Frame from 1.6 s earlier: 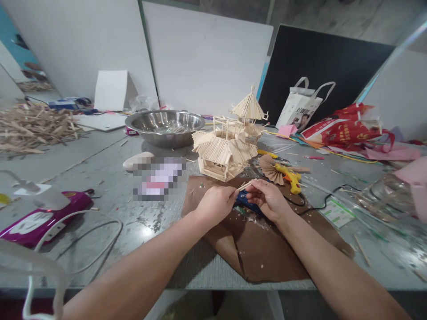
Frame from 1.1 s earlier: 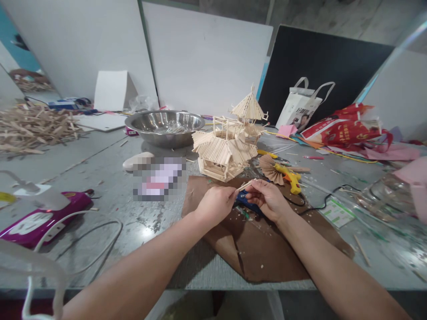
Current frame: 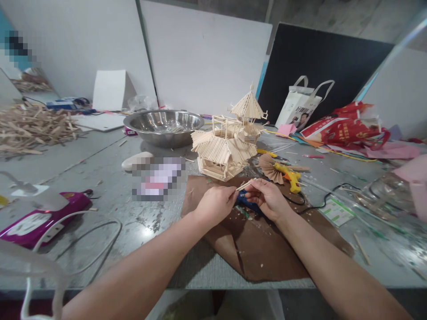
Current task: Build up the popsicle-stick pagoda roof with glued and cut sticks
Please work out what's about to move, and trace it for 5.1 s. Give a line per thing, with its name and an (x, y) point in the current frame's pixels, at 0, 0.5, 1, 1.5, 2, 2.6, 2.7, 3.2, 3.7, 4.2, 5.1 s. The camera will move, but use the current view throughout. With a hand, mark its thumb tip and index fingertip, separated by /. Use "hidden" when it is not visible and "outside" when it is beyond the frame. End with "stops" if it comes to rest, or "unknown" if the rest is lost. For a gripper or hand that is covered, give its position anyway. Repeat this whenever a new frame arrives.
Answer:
blue-handled shears: (246, 200) (246, 200) (246, 200) (249, 196) (259, 185) (254, 183) (255, 184) (247, 189) (247, 189) (247, 190) (251, 189)
long wooden stick: (243, 186) (240, 178) (238, 176) (236, 172) (231, 165) (234, 168) (238, 169) (243, 175) (243, 175) (243, 174) (248, 175)
short wooden stick: (246, 185) (244, 198) (235, 221) stops
left hand: (237, 193)/(234, 202) (232, 187)/(228, 198) (231, 184)/(226, 196) (230, 182)/(224, 194) (227, 175)/(225, 187) (230, 178)/(227, 192) (231, 180)/(227, 193) (231, 187)/(229, 200) (235, 186)/(230, 201) (234, 186)/(230, 198) (238, 183)/(238, 193)
right hand: (251, 182)/(250, 187) (245, 191)/(248, 195) (248, 196)/(246, 185) (254, 208)/(254, 192) (263, 197)/(259, 180) (259, 197)/(252, 178) (258, 197)/(252, 178) (252, 203)/(246, 184) (253, 203)/(246, 187) stops

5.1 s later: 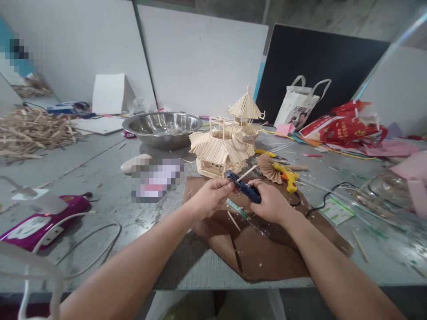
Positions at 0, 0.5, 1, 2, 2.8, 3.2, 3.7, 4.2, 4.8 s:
long wooden stick: (245, 175) (243, 174) (245, 175) (245, 176) (241, 180) (241, 185) (237, 193) (226, 184) (229, 184)
left hand: (235, 184)/(235, 194) (231, 187)/(233, 189) (236, 186)/(235, 194) (238, 187)/(239, 195) (232, 187)/(228, 196) (232, 191)/(226, 195) (233, 195)/(228, 199) (227, 187)/(222, 192) (227, 188)/(226, 191)
right hand: (253, 203)/(245, 190) (250, 201)/(246, 189) (252, 202)/(245, 189) (252, 201)/(244, 181) (245, 203)/(249, 185) (247, 186)/(246, 176) (241, 193)/(242, 196) (243, 191)/(240, 193) (232, 216)/(234, 219)

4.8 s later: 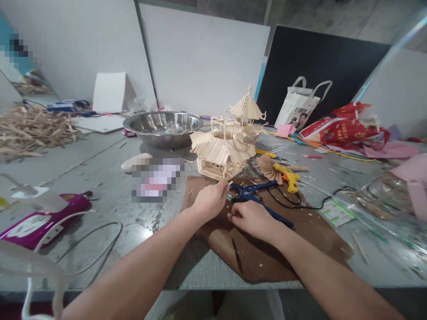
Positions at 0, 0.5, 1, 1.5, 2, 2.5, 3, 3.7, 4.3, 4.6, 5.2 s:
long wooden stick: (230, 184) (237, 187) (239, 189) (240, 190) (240, 190) (240, 191) (240, 192) stops
short wooden stick: (233, 218) (241, 196) (241, 190) (242, 189) (242, 190) (242, 191) (242, 192) (244, 194) stops
left hand: (228, 188)/(227, 191) (240, 190)/(243, 196) (243, 193)/(245, 185) (244, 195)/(239, 177) (245, 195)/(241, 179) (247, 198)/(242, 181) (247, 199)/(244, 183) (245, 201)/(248, 193) (243, 207)/(237, 212) (244, 207)/(240, 213) (241, 204)/(241, 208)
right hand: (233, 217)/(234, 219) (240, 188)/(242, 194) (240, 190)/(240, 197) (242, 188)/(242, 194) (242, 189)/(243, 198) (242, 189)/(242, 196) (242, 188)/(243, 194) (244, 186)/(248, 194) stops

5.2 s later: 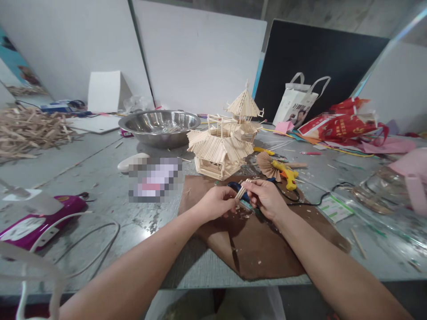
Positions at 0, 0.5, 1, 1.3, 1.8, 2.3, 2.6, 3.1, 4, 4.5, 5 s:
blue-handled shears: (244, 194) (244, 194) (244, 194) (244, 194) (244, 194) (244, 194) (244, 194) (244, 194) (248, 192) (250, 187) (250, 180)
long wooden stick: (240, 192) (240, 191) (240, 191) (240, 190) (240, 190) (240, 190) (240, 190) (235, 178) (232, 172) (229, 168) (231, 168)
short wooden stick: (242, 193) (242, 192) (242, 192) (242, 191) (242, 191) (241, 191) (242, 191) (240, 197) (222, 218) stops
short wooden stick: (241, 192) (241, 191) (241, 191) (242, 190) (241, 190) (241, 190) (241, 190) (238, 197) (223, 212) stops
left hand: (239, 202)/(239, 206) (237, 198)/(236, 206) (236, 198)/(236, 205) (237, 198)/(236, 206) (236, 197)/(234, 206) (235, 197)/(233, 206) (235, 197)/(233, 205) (229, 188)/(229, 195) (228, 183)/(229, 189) stops
right hand: (243, 184)/(247, 191) (245, 182)/(248, 190) (245, 181)/(250, 190) (245, 181)/(249, 190) (245, 181)/(248, 190) (245, 182)/(248, 191) (245, 181)/(248, 190) (240, 188)/(243, 195) (252, 211)/(252, 182) (258, 198)/(254, 185) (256, 193)/(251, 174)

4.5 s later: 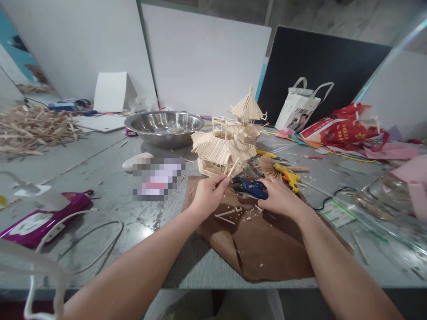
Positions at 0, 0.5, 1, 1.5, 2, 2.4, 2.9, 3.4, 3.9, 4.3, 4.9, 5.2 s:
long wooden stick: (233, 169) (235, 169) (240, 175) (240, 174) (241, 173) (240, 175) (241, 175) (241, 174) stops
left hand: (229, 180)/(230, 186) (231, 181)/(231, 188) (231, 188)/(232, 199) (231, 186)/(228, 197) (234, 184)/(227, 195) (234, 185)/(230, 196) (235, 187)/(232, 194) (234, 184)/(233, 194) (234, 186)/(230, 198) (235, 186)/(233, 196) (235, 186)/(235, 196) (234, 185)/(231, 192)
right hand: (261, 200)/(257, 186) (259, 195)/(254, 176) (255, 201)/(247, 183) (254, 202)/(247, 186) (251, 201)/(246, 190) (252, 200)/(247, 185) (253, 202)/(246, 186) (251, 201)/(247, 191) (251, 201)/(246, 188) (251, 202)/(247, 189) (250, 202)/(246, 192) (249, 201)/(249, 193)

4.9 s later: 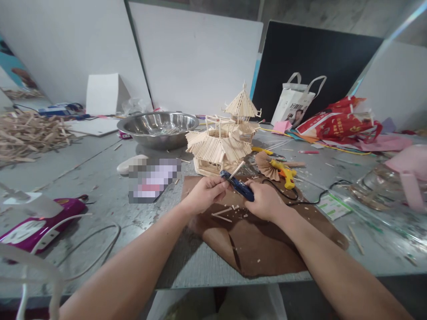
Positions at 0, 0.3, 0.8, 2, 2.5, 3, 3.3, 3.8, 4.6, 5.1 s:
long wooden stick: (236, 171) (237, 170) (236, 172) (236, 172) (233, 172) (234, 177) (238, 183) (234, 191) (236, 190) (223, 186)
left hand: (230, 184)/(230, 194) (229, 183)/(226, 191) (228, 185)/(223, 196) (231, 185)/(226, 195) (228, 183)/(226, 195) (226, 185)/(221, 195) (228, 190)/(223, 196) (232, 193)/(226, 198) (234, 193)/(227, 198) (218, 189)/(219, 184)
right hand: (246, 199)/(242, 190) (245, 199)/(245, 191) (247, 200)/(243, 187) (247, 199)/(243, 188) (249, 198)/(243, 179) (241, 202)/(246, 187) (242, 185)/(242, 171) (238, 191)/(239, 192) (239, 191)/(242, 195) (240, 190)/(236, 187)

